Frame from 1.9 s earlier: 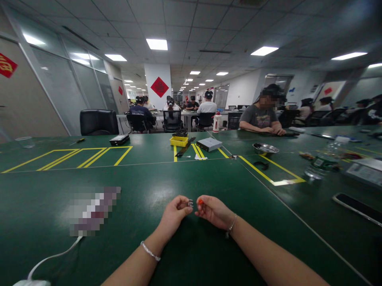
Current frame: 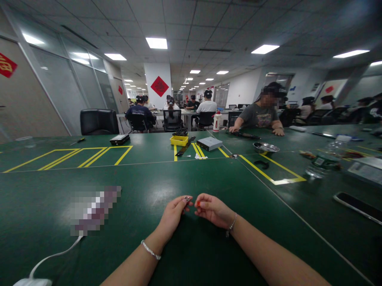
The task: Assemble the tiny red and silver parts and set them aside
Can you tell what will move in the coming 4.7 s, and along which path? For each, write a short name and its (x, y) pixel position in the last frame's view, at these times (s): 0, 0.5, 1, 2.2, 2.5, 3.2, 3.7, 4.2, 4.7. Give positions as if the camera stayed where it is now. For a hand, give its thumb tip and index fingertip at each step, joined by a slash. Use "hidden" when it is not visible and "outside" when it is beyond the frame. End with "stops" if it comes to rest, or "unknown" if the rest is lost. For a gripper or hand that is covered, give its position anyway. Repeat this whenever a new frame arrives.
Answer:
left hand: (187, 200)/(193, 199) (190, 203)/(192, 200) (192, 209)/(188, 205) (189, 202)/(189, 202) (191, 206)/(188, 204) (193, 210)/(188, 205) (189, 202)/(191, 198) (187, 200)/(189, 198) (192, 207)/(193, 204)

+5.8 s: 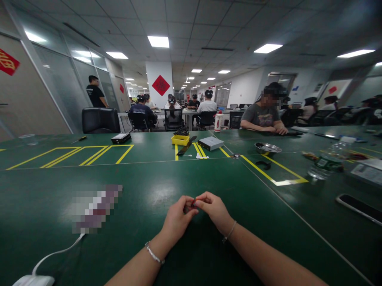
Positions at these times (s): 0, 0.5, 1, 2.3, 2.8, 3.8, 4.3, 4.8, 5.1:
tiny red part: (195, 202) hidden hidden hidden hidden (291, 196) hidden hidden hidden
tiny silver part: hidden hidden hidden hidden hidden (193, 203) (190, 200) (184, 195) (187, 196)
left hand: (195, 211)/(195, 202) (189, 208)/(188, 196) (188, 208)/(189, 198) (194, 217)/(197, 205) (194, 217)/(197, 206) (191, 203)/(195, 207) (187, 198)/(192, 203) (182, 195)/(187, 198) (186, 198)/(188, 196)
right hand: (198, 201)/(197, 199) (280, 185)/(279, 186) (276, 180)/(280, 178) (283, 193)/(279, 193) (282, 186)/(281, 185) (217, 193)/(215, 183) unknown

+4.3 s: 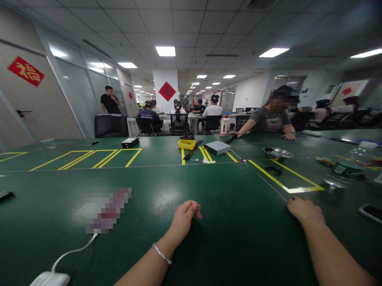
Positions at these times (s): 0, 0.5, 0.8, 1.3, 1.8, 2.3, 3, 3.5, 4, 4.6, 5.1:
tiny silver part: (199, 206) (193, 200) (195, 201) (196, 202) (196, 202) (196, 203) (195, 207) (194, 202) (198, 205) (198, 204) (193, 200)
left hand: (196, 204)/(200, 209) (190, 200)/(195, 204) (194, 203)/(196, 202) (195, 201)/(198, 204) (193, 200)/(197, 206) (196, 207)/(195, 204) (198, 210)/(196, 203) (192, 200)/(199, 207) (197, 206)/(199, 204) (196, 205)/(197, 206) (190, 200)/(193, 202)

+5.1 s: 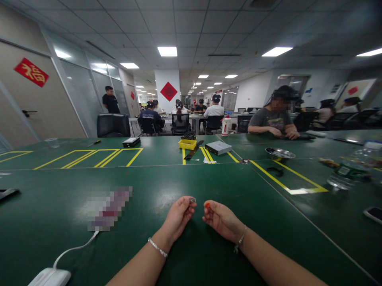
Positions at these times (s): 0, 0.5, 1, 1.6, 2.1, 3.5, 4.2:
tiny red part: (207, 205) (206, 208) (210, 206) (205, 209) (206, 208) (205, 213) (209, 209)
tiny silver part: (193, 200) (197, 206) (195, 202) (199, 206) (196, 205) (193, 199) (201, 213)
left hand: (190, 199)/(193, 201) (197, 211)/(194, 201) (193, 202)/(200, 202) (199, 211)/(196, 206) (198, 208)/(195, 203) (193, 203)/(194, 201) (203, 222)/(197, 212)
right hand: (210, 203)/(207, 206) (209, 210)/(208, 205) (213, 199)/(208, 207) (208, 214)/(208, 208) (209, 207)/(206, 208) (208, 221)/(208, 212) (211, 203)/(206, 210)

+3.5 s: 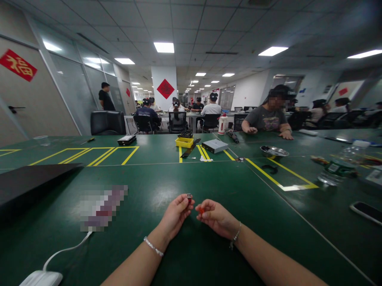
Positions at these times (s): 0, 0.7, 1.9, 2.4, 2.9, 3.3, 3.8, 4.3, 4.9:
tiny red part: (201, 211) (205, 206) (203, 206) (201, 204) (199, 204) (198, 205) hidden hidden (298, 203)
tiny silver part: (189, 197) (197, 211) (195, 205) (197, 203) (195, 204) hidden hidden hidden (301, 201)
left hand: (189, 201)/(190, 198) (199, 219)/(193, 209) (193, 204)/(195, 204) (197, 207)/(196, 205) (196, 208)/(197, 207) (198, 210)/(197, 209) (196, 209)/(194, 201) (197, 210)/(196, 206) (197, 218)/(199, 203)
right hand: (203, 218)/(204, 209) (207, 200)/(202, 208) (205, 203)/(203, 203) (203, 204)/(202, 202) (203, 204)/(198, 205) (201, 208)/(197, 204) (266, 183)/(264, 182) (304, 198)/(305, 201) (202, 219)/(196, 203)

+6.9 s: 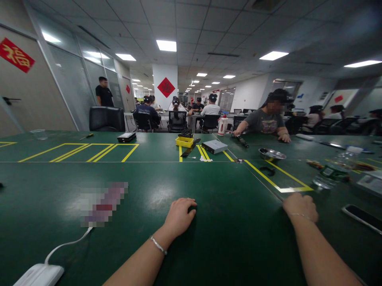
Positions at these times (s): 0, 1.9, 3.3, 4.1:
left hand: (194, 211)/(198, 205) (192, 197)/(191, 199) (194, 200)/(193, 200) (194, 202)/(193, 199)
right hand: (291, 197)/(294, 197) (287, 201)/(284, 199) (201, 199)/(199, 196) (205, 192)/(203, 196)

